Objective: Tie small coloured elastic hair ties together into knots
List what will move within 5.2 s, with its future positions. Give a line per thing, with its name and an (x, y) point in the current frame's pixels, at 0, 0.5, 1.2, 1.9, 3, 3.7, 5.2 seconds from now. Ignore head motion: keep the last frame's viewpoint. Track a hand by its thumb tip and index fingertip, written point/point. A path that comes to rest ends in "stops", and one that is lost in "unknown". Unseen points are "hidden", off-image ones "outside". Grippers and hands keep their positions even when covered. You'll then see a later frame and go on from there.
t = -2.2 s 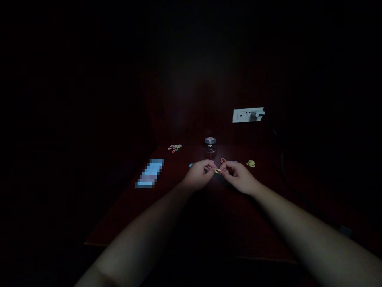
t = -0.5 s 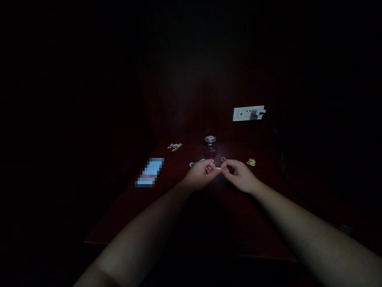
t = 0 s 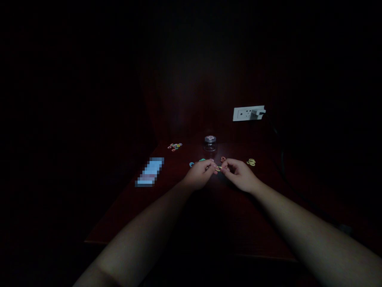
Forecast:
left hand: (217, 166)/(218, 173) (218, 173)/(218, 173) (218, 171)/(217, 172) (219, 170)/(217, 170) (223, 172)/(220, 166) (221, 171)/(219, 168) (218, 169)/(220, 169)

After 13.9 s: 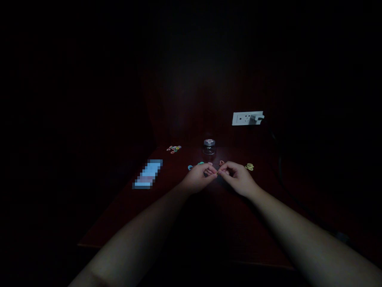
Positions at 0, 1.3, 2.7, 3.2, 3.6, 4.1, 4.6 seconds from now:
yellow elastic hair tie: (218, 172) (218, 170) (252, 163) (250, 165) (249, 166) (249, 165) (225, 171)
right hand: (219, 172)/(219, 174) (220, 172)/(218, 171) (256, 165)/(253, 165) (250, 166)/(252, 167) (249, 167)/(252, 168) (252, 166)/(254, 167) (225, 170)/(226, 170)

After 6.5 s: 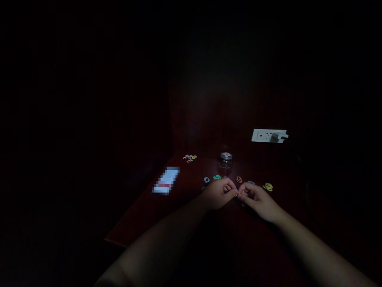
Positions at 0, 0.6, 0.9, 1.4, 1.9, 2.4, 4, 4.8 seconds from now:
yellow elastic hair tie: (238, 194) (238, 193) (238, 191) (238, 191) (269, 175) (269, 182) (267, 183) (264, 181)
right hand: (236, 196)/(240, 198) (237, 191)/(240, 198) (238, 191)/(240, 201) (239, 192)/(239, 196) (271, 178)/(270, 180) (271, 183)/(273, 187) (270, 184)/(271, 185) (266, 180)/(266, 180)

